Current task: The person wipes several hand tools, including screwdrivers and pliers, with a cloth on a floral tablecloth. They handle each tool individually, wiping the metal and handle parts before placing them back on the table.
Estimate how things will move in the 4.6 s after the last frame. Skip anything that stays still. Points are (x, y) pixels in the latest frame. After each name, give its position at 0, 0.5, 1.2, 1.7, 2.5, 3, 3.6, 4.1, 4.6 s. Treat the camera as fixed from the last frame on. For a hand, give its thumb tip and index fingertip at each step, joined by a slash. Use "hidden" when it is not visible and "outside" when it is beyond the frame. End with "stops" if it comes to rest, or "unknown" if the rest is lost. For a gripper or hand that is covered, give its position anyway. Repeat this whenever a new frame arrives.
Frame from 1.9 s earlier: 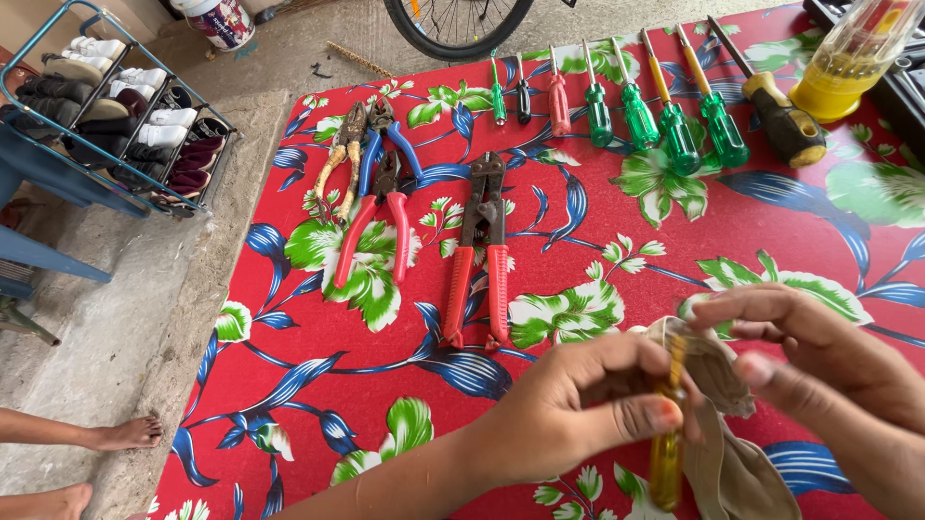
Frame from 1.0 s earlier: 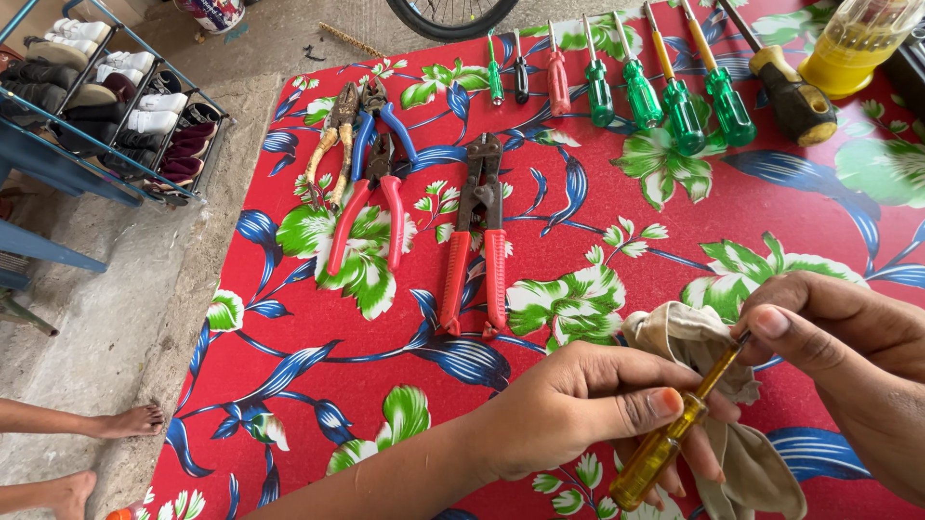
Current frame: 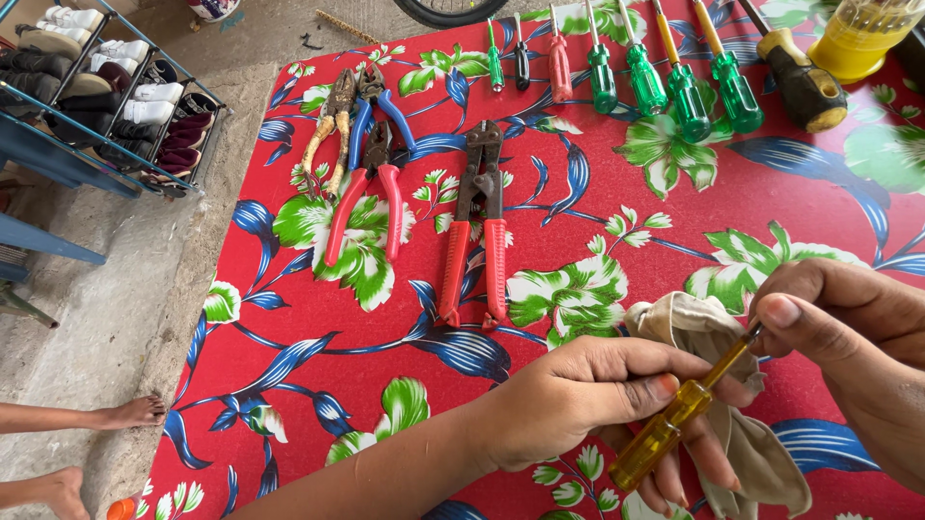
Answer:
small yellow screwdriver: (681, 409) (684, 406) (687, 405) (678, 401) (670, 399) (644, 414) (636, 406) (641, 401) (643, 404)
left hand: (663, 384)/(707, 395) (668, 376)/(710, 396) (669, 376)/(711, 395) (659, 368)/(696, 388) (647, 386)/(681, 397) (646, 369)/(666, 400) (656, 366)/(661, 416) (654, 358)/(650, 413) (654, 357)/(652, 419)
right hand: (780, 305)/(764, 322) (779, 300)/(755, 309) (778, 297)/(757, 310) (773, 301)/(754, 316) (768, 322)/(774, 342) (748, 349)/(747, 363) (740, 350)/(715, 372) (742, 352)/(733, 368) (747, 348)/(754, 374)

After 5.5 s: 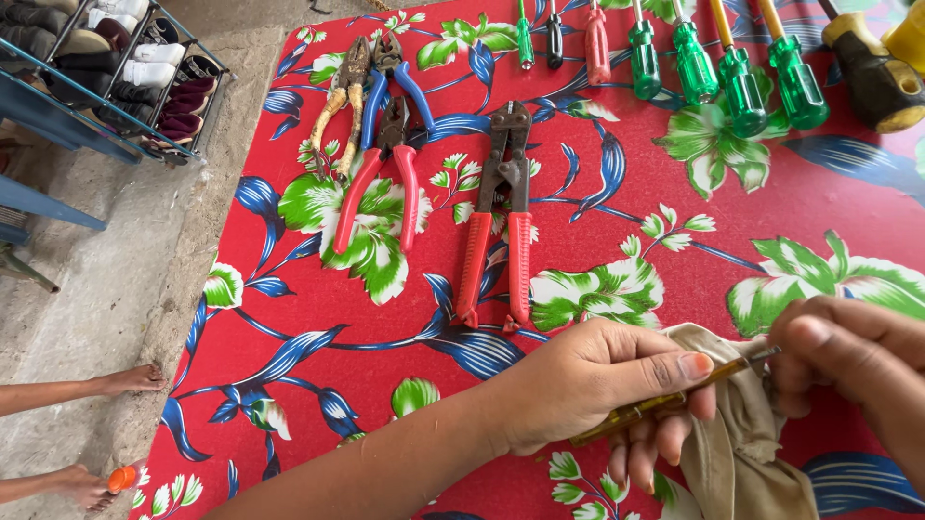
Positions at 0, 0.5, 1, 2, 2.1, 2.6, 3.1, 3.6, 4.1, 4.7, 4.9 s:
small yellow screwdriver: (668, 400) (634, 334) (668, 331) (695, 362) (700, 367) (733, 369) (463, 31) (479, 4) (483, 25) stops
beige cloth: (734, 433) (717, 446) (764, 395) (796, 392) (795, 415) (794, 448) (705, 414) (708, 385) (704, 399) (704, 409) (709, 411)
left hand: (689, 360)/(691, 424) (621, 278)/(655, 291) (647, 310)/(662, 303) (685, 353)/(675, 349) (693, 371)/(675, 364) (760, 433)/(783, 378) (480, 64)/(457, 59) (491, 22)/(471, 7) (488, 76)/(483, 36) (501, 66)/(489, 30) (502, 64)/(491, 30)
right hand: (804, 325)/(800, 351) (717, 455)/(703, 392) (806, 385)/(806, 351) (820, 331)/(744, 316) (800, 381)/(727, 339) (798, 360)/(724, 353) (726, 374)/(694, 382) (701, 391)/(695, 398) (701, 403)/(687, 401) (705, 416)/(695, 404) (710, 417)/(698, 410)

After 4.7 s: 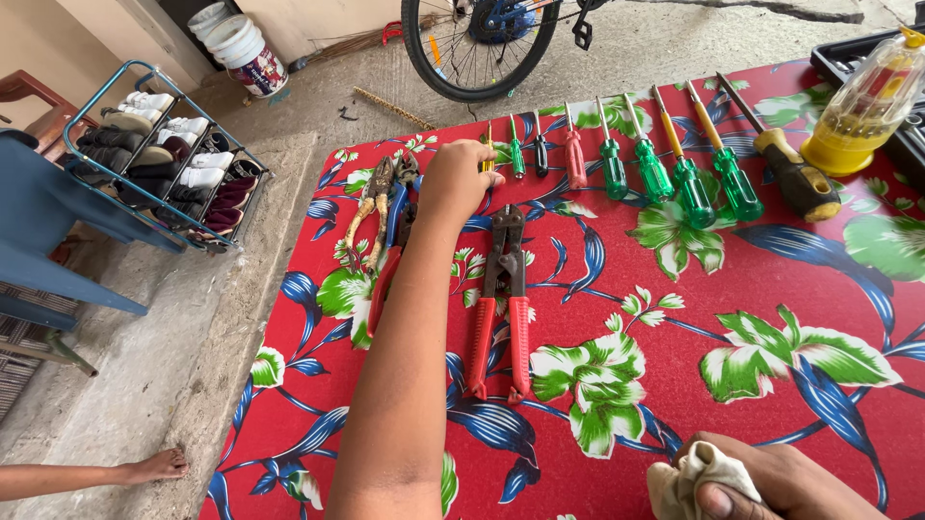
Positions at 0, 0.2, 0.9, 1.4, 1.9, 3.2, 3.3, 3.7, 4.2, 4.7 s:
beige cloth: (694, 484) (693, 484) (692, 486) (692, 486) (715, 480) (733, 444) (750, 420) (807, 432) (849, 439) (820, 400)
rusty pliers with tan handles: (371, 205) (371, 205) (371, 205) (371, 205) hidden (412, 108) (480, 95) (878, 300) (798, 307) (731, 329)
left hand: (502, 181)/(491, 155) (503, 180)/(492, 155) (503, 175)/(491, 148) (500, 136)/(488, 111) (416, 196)/(408, 188) (354, 127)/(349, 131) (412, 134)/(413, 136) (697, 296)/(695, 294) (669, 317)/(684, 320) (701, 352)/(719, 387)
right hand: (703, 493)/(698, 483) (706, 493)/(699, 488) (709, 495)/(723, 515) (712, 494)/(726, 513) (726, 469)/(724, 483) (760, 424)/(709, 409) (787, 388)/(716, 397) (883, 362)/(748, 377) (864, 358)/(796, 400) (811, 346)/(773, 410)

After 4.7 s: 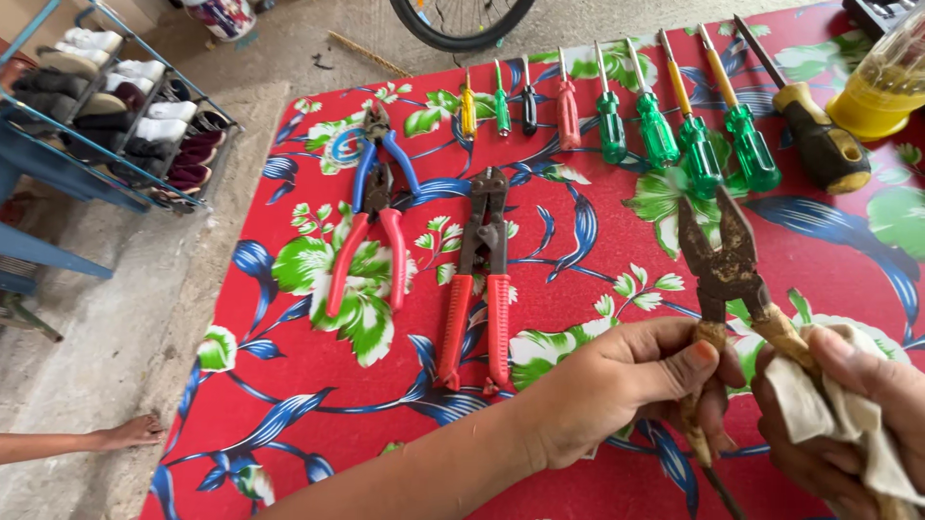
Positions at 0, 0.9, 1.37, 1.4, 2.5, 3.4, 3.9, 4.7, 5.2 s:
beige cloth: (835, 404) (831, 423) (790, 416) (793, 414) (767, 429) (828, 403) (780, 423) (744, 449) (749, 486)
rusty pliers with tan handles: (737, 318) (720, 317) (744, 341) (744, 339) (672, 285) (644, 316) (703, 358) (632, 308) (615, 316)
left hand: (703, 346)/(721, 386) (669, 301)/(669, 356) (696, 339)/(704, 390) (695, 339)/(707, 390) (646, 295)/(668, 343) (678, 338)/(732, 295) (720, 375)/(788, 337) (624, 273)/(722, 257) (629, 276)/(690, 288)
right hand: (830, 341)/(780, 413) (836, 350)/(767, 367) (778, 364)/(735, 371) (780, 364)/(739, 380) (764, 391)/(716, 391) (770, 418)/(739, 374) (733, 425)/(721, 396) (726, 450)/(679, 440) (770, 517)/(744, 454)

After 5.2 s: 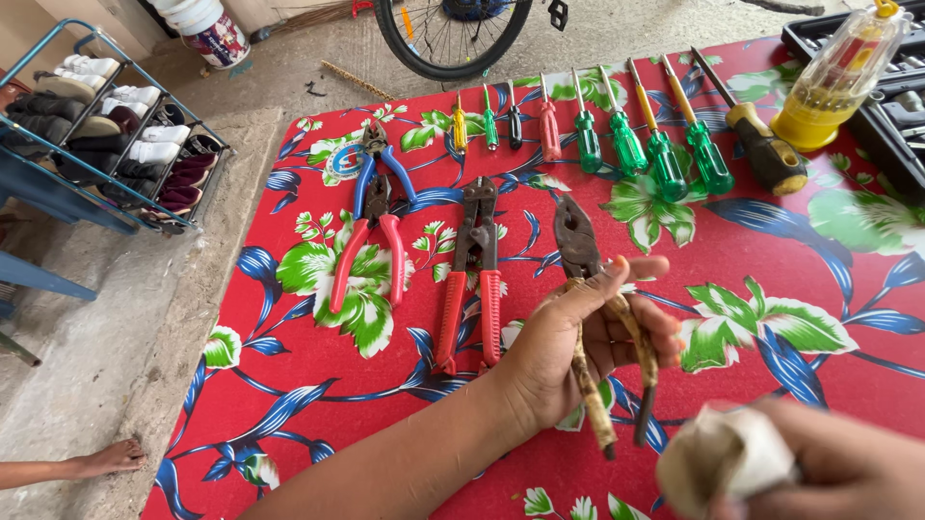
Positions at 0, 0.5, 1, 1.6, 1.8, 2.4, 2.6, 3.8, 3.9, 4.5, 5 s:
beige cloth: (723, 459) (782, 316) (782, 317) (838, 277) (849, 303) (818, 315) (881, 286) (868, 292) (858, 297) stops
rusty pliers with tan handles: (596, 296) (669, 367) (682, 394) (679, 386) (692, 388) (699, 387) (706, 413) (701, 379) (701, 382) (685, 387) (685, 387)
pink-handled cutting pliers: (374, 224) (374, 224) (374, 224) (374, 224) (374, 224) (374, 224) (374, 224) (374, 224) (374, 224) (401, 280) (421, 294)
left hand: (606, 257)/(658, 270) (668, 299)/(685, 413) (665, 323)/(694, 449) (659, 320)/(691, 436) (681, 329)/(698, 454) (740, 439)/(689, 469) (759, 481)/(712, 489) (691, 445)/(667, 396) (700, 449)/(662, 396) (438, 207)/(381, 158) (429, 214)/(394, 177)
right hand: (741, 484)/(717, 431) (816, 283)/(769, 255) (751, 368)/(724, 334) (798, 294)/(784, 256) (874, 248)/(820, 234) (817, 298)/(791, 319) (789, 303)/(771, 322) (843, 248)/(814, 297) (850, 252)/(812, 299) (835, 264)/(815, 270) (841, 261)/(815, 286)

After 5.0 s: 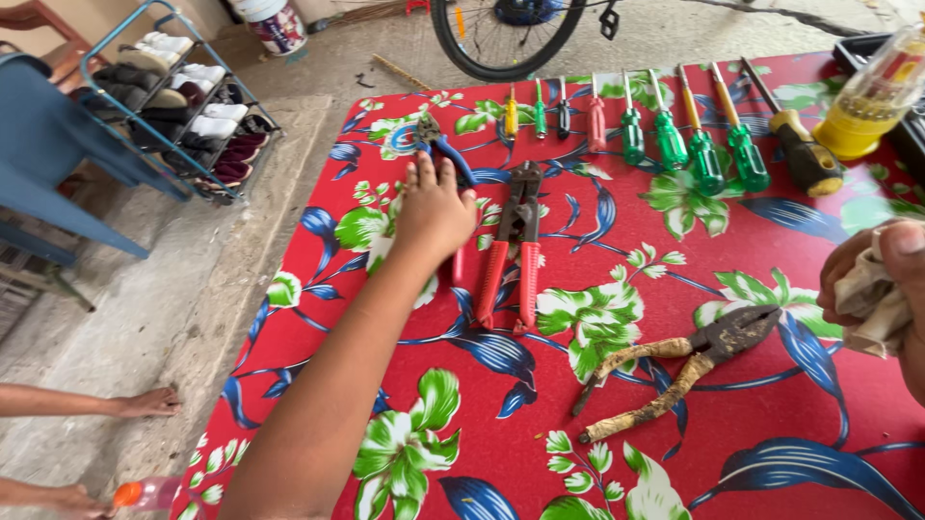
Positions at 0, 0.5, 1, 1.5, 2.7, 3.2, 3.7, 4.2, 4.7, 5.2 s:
beige cloth: (876, 292) (871, 287) (872, 290) (845, 283) (580, 205) (372, 164) (359, 126) (331, 129) (407, 82) (357, 90)
blue-handled pliers: (432, 146) (452, 213) (476, 243) stops
pink-handled cutting pliers: (457, 263) (477, 371) (530, 340) (489, 368) (512, 349) stops
red-handled bolt cutter: (516, 243) (540, 249) (587, 266) (587, 266) (587, 266) (587, 266) hidden hidden hidden hidden
left hand: (472, 190)/(442, 154) (506, 282)/(484, 239) (569, 358)/(563, 306) (667, 384)/(619, 354) (461, 236)/(442, 209) (329, 188)/(333, 201) (315, 179)/(339, 204) (323, 170)/(333, 193) (317, 164)/(330, 192) (313, 170)/(325, 188)
right hand: (863, 254)/(837, 282) (891, 232)/(840, 287) (882, 239)/(833, 281) (861, 241)/(809, 253) (579, 232)/(583, 194) (398, 198)/(391, 186) (390, 153)/(373, 153) (337, 148)/(329, 130) (398, 87)/(416, 68) (350, 120)/(352, 93)

